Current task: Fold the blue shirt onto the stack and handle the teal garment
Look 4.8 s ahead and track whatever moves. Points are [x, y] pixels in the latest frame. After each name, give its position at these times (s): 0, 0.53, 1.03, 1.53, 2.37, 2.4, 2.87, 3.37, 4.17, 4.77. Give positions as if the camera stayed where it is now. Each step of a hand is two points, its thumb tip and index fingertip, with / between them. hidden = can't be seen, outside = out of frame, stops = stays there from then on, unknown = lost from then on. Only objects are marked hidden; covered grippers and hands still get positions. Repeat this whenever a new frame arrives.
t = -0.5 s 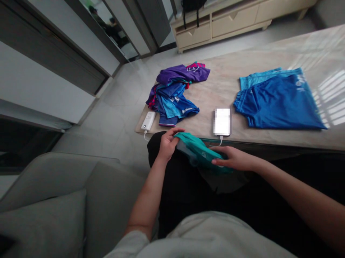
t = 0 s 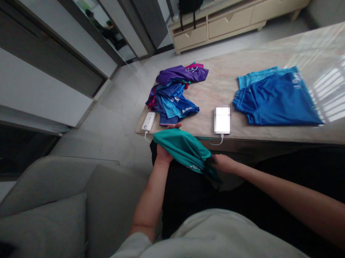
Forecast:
teal garment: [184, 150] [182, 147] [188, 152] [192, 154] [242, 152] [242, 154] [263, 173] [234, 200] [244, 178] [238, 168]
left hand: [166, 129]/[174, 128] [163, 128]/[171, 127] [158, 129]/[164, 128] [161, 131]/[166, 131] [188, 138]/[190, 136] [190, 140]/[191, 139] [223, 179]/[228, 181] [239, 199]/[243, 198] [226, 189]/[228, 190] [199, 156]/[203, 155]
right hand: [206, 165]/[207, 163] [203, 150]/[202, 150] [210, 147]/[211, 150] [213, 158]/[213, 159] [336, 149]/[339, 134] [341, 155]/outside outside [240, 194]/[243, 193] [273, 175]/[271, 171] [304, 160]/[311, 155]

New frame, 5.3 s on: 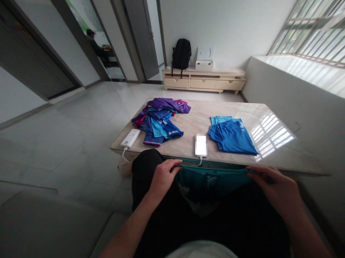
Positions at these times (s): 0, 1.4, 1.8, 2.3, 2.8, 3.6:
teal garment: [211, 181] [229, 192] [220, 228] [215, 230] [210, 229] [214, 191]
left hand: [180, 167]/[183, 162] [185, 175]/[189, 179] [222, 204]/[225, 205] [224, 210]/[218, 205] [222, 216]/[214, 195] [216, 211]/[207, 182]
right hand: [249, 172]/[249, 168] [272, 194]/[271, 194] [227, 209]/[224, 210] [222, 209]/[222, 208] [217, 214]/[212, 210] [227, 187]/[227, 184]

